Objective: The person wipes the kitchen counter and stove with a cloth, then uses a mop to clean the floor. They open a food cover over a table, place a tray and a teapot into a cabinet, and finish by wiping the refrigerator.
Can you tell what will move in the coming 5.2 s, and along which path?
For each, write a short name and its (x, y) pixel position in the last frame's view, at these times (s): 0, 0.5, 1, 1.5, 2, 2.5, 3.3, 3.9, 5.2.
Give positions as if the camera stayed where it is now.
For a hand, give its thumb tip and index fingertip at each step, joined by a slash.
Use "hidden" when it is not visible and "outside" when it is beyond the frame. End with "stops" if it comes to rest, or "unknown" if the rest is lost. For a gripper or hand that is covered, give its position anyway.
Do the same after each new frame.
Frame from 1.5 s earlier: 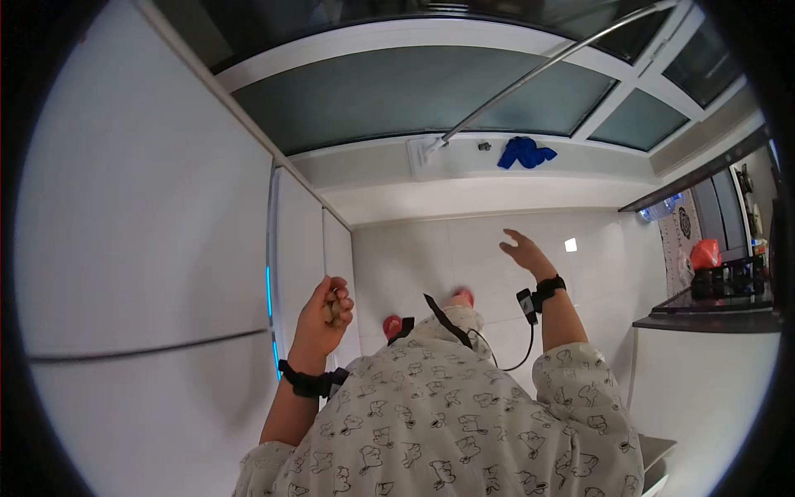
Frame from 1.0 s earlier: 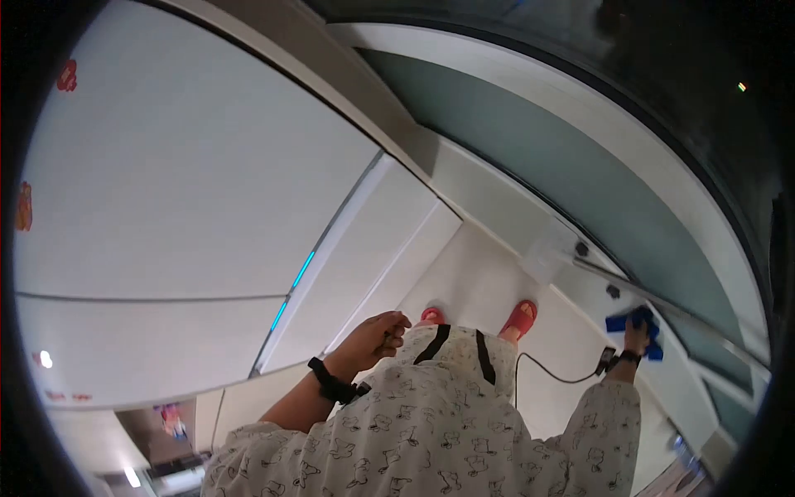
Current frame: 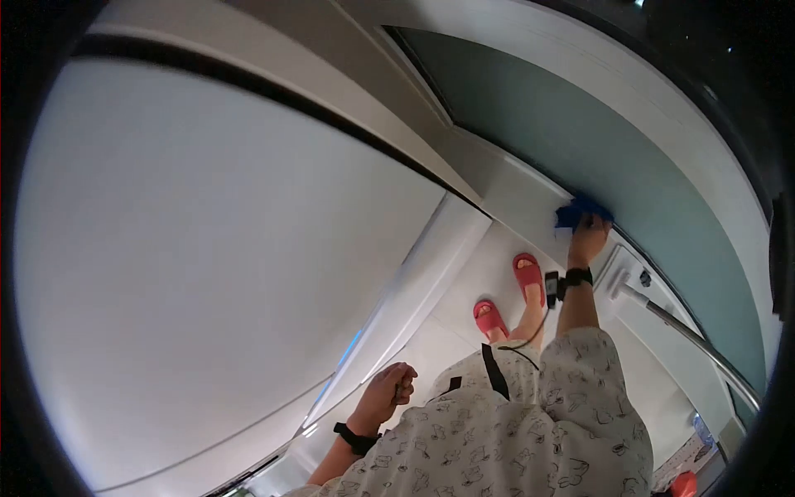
blue cloth: (581, 215) (549, 184) (457, 125) (450, 138) (492, 154) (459, 132) (496, 153) (480, 146) (544, 247)
left hand: (405, 365)/(413, 378) (427, 319)/(434, 334) (417, 328)/(424, 340) (420, 329)/(426, 343) (419, 321)/(425, 337) (420, 328)/(427, 343) (425, 320)/(430, 336) (428, 322)/(433, 337) (432, 330)/(439, 346)
right hand: (586, 212)/(593, 210) (546, 195)/(546, 187) (464, 130)/(460, 126) (453, 140)/(444, 133) (489, 183)/(482, 166) (458, 150)/(452, 125) (503, 178)/(493, 157) (479, 165)/(470, 139) (567, 229)/(546, 212)

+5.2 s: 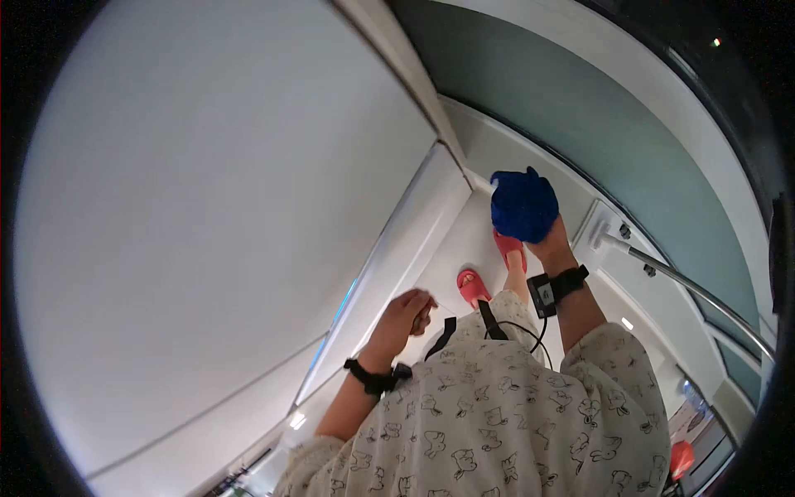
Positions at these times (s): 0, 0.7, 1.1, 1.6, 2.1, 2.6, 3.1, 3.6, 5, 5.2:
blue cloth: (523, 205) (447, 272) (485, 250) (499, 152) (415, 101) (419, 115) (373, 70) hidden hidden hidden
left hand: (424, 293)/(432, 309) (383, 280)/(398, 272) (492, 269)/(499, 258) (436, 258)/(450, 262) (427, 262)/(441, 267) (418, 271)/(434, 278) (387, 284)/(403, 283) (356, 272)/(368, 267) (121, 413)/(122, 404) (121, 413)/(118, 409)
right hand: (542, 187)/(521, 173) (489, 258)/(470, 238) (512, 246)/(490, 246) (498, 175)/(504, 150) (411, 109)/(406, 104) (414, 110)/(408, 109) (364, 56)/(358, 71) unknown

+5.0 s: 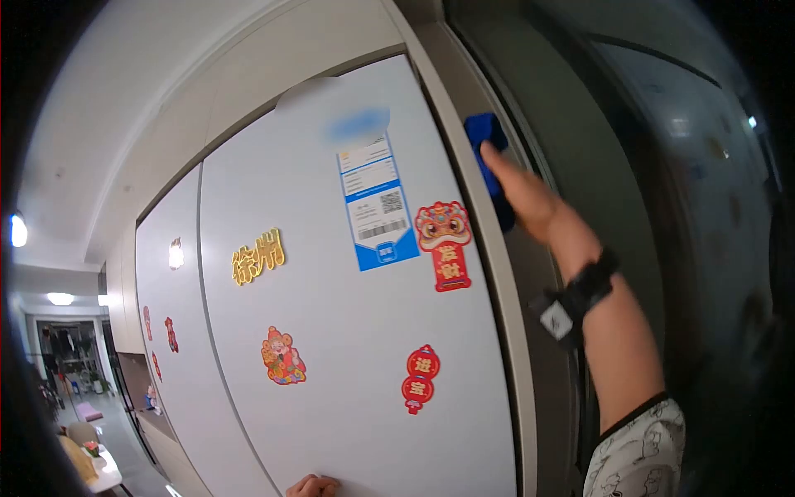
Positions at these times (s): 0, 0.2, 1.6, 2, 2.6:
blue cloth: (489, 155) (459, 96) hidden hidden (501, 192)
right hand: (486, 149)/(470, 169) (451, 91)/(441, 113) unknown

